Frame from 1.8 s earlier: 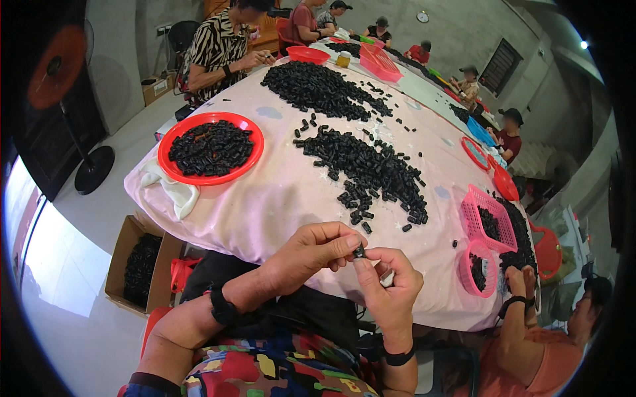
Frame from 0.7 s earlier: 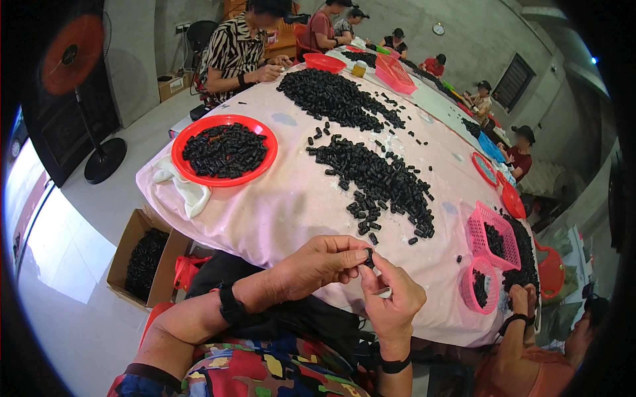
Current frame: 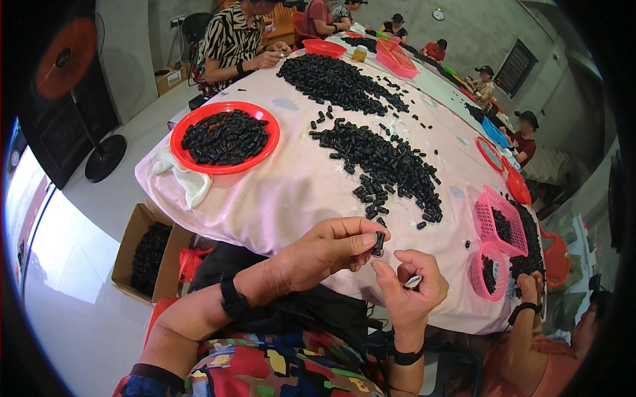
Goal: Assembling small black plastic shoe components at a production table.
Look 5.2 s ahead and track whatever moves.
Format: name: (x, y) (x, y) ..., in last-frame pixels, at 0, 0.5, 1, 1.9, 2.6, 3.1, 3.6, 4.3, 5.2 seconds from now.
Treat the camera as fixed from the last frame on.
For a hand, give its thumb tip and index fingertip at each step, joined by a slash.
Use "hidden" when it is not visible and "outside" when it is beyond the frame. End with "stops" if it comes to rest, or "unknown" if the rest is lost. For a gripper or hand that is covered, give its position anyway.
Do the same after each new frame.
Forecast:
small black plastic shoe piece: (379, 243) (382, 260) (382, 260) (381, 259) (376, 255) (377, 257) (377, 258) stops
small white-handled trimming knife: (411, 283) (401, 269) (398, 269) (397, 267) (408, 276) (402, 276) (406, 275) (413, 276) (414, 273)
left hand: (371, 237)/(385, 238) (377, 254)/(393, 253) (378, 256)/(393, 254) (379, 254)/(391, 254) (373, 244)/(384, 242) (374, 258)/(382, 254) stops
right hand: (376, 265)/(397, 259) (359, 275)/(392, 262) (357, 274)/(393, 264) (357, 268)/(392, 263) (386, 261)/(390, 241) (377, 263)/(383, 249) (380, 262)/(383, 252) (383, 263)/(385, 249) (389, 255)/(388, 245)

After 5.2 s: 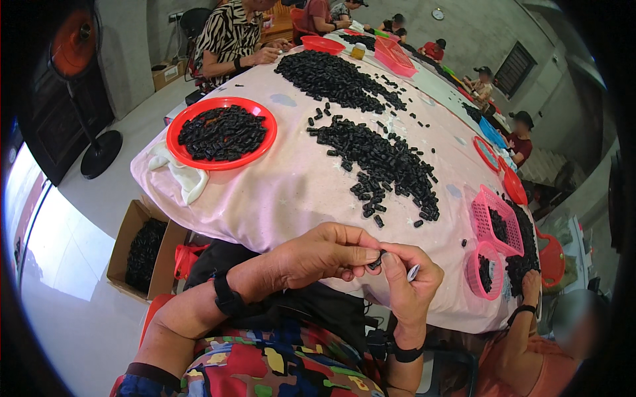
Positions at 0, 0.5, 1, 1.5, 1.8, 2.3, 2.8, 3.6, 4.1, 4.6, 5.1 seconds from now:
small black plastic shoe piece: (369, 212) (369, 212) (369, 212) (369, 212) (369, 212) (370, 210) (379, 237) (396, 229) (397, 230) (398, 249) (392, 255)
small white-handled trimming knife: (412, 272) (421, 269) (414, 270) (417, 253) (422, 249) (417, 244) (405, 252) (419, 251) (423, 250) (430, 271) (424, 274)
left hand: (374, 252)/(379, 253) (375, 247)/(380, 249) (377, 256)/(381, 257) (234, 107)/(256, 117) (346, 165)/(348, 161) (372, 208)/(373, 204) (381, 246)/(383, 231) (352, 390)/(382, 382) (356, 356)/(368, 356) (381, 229)/(377, 235) (387, 253)/(389, 262)
right hand: (387, 253)/(387, 244) (398, 253)/(390, 243) (385, 253)/(384, 243) (399, 237)/(393, 235) (407, 233)/(403, 231) (404, 230)/(398, 230) (389, 240)/(385, 238) (407, 233)/(402, 231) (408, 233)/(404, 231) (406, 254)/(407, 244) (397, 258)/(398, 247)

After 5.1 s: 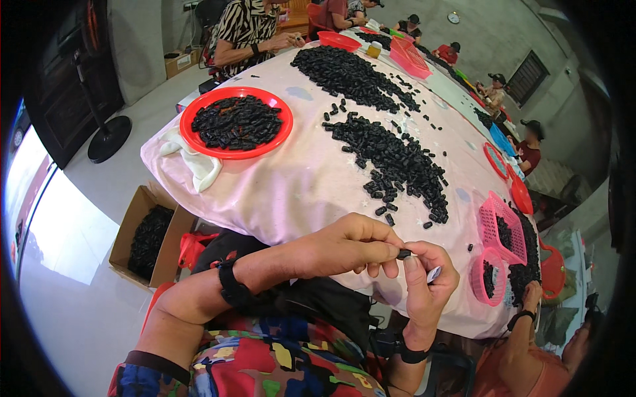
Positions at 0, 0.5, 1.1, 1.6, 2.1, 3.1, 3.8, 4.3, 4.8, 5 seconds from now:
small black plastic shoe piece: (403, 254) (402, 255) (406, 254) (403, 251) (402, 252) (403, 256) (402, 257) (399, 251) (406, 246) (402, 239)
small white-handled trimming knife: (433, 274) (432, 274) (434, 268) (440, 266) (419, 267) (418, 269) (416, 269) (427, 272) stops
left hand: (400, 251)/(400, 261) (399, 248)/(396, 268) (399, 258)/(402, 264) (396, 248)/(403, 255) (393, 247)/(404, 247) (394, 253)/(402, 252) (393, 253)/(402, 251) (396, 245)/(402, 244) (394, 238)/(401, 240) (392, 227)/(398, 232)
right hand: (408, 257)/(410, 246) (411, 257)/(406, 244) (413, 252)/(405, 247) (422, 255)/(419, 244) (385, 267)/(408, 259) (373, 273)/(415, 265) (374, 270)/(414, 268) (407, 262)/(417, 250) (405, 256)/(411, 239) (427, 265)/(416, 253)

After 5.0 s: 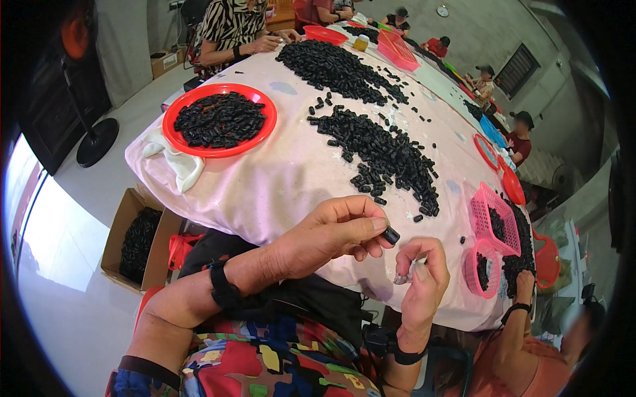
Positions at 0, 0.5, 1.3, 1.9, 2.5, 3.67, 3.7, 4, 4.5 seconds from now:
small black plastic shoe piece: (391, 235) (390, 248) stops
small white-handled trimming knife: (414, 268) (420, 263) (403, 263) (403, 265) (402, 264) stops
left hand: (380, 223)/(387, 227) (384, 235)/(391, 239) (385, 243)/(401, 239) unknown
right hand: (418, 261)/(406, 249) (406, 257)/(404, 255) (376, 256)/(393, 258) (370, 262)/(394, 262) (365, 263)/(394, 260) (362, 264)/(394, 261) (363, 265)/(395, 261) (363, 264)/(398, 264) (365, 260)/(395, 259)

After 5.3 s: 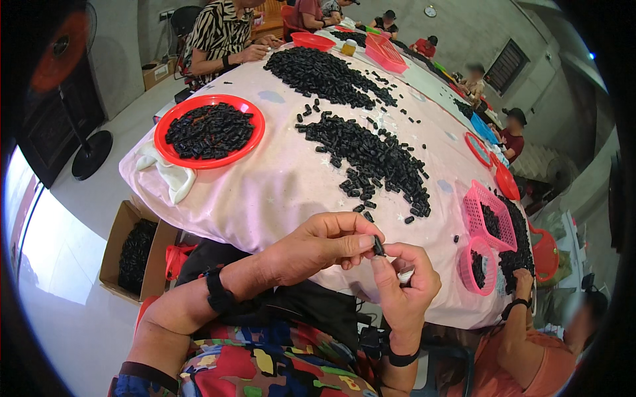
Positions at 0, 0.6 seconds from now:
small white-handled trimming knife: (404, 277) (389, 288)

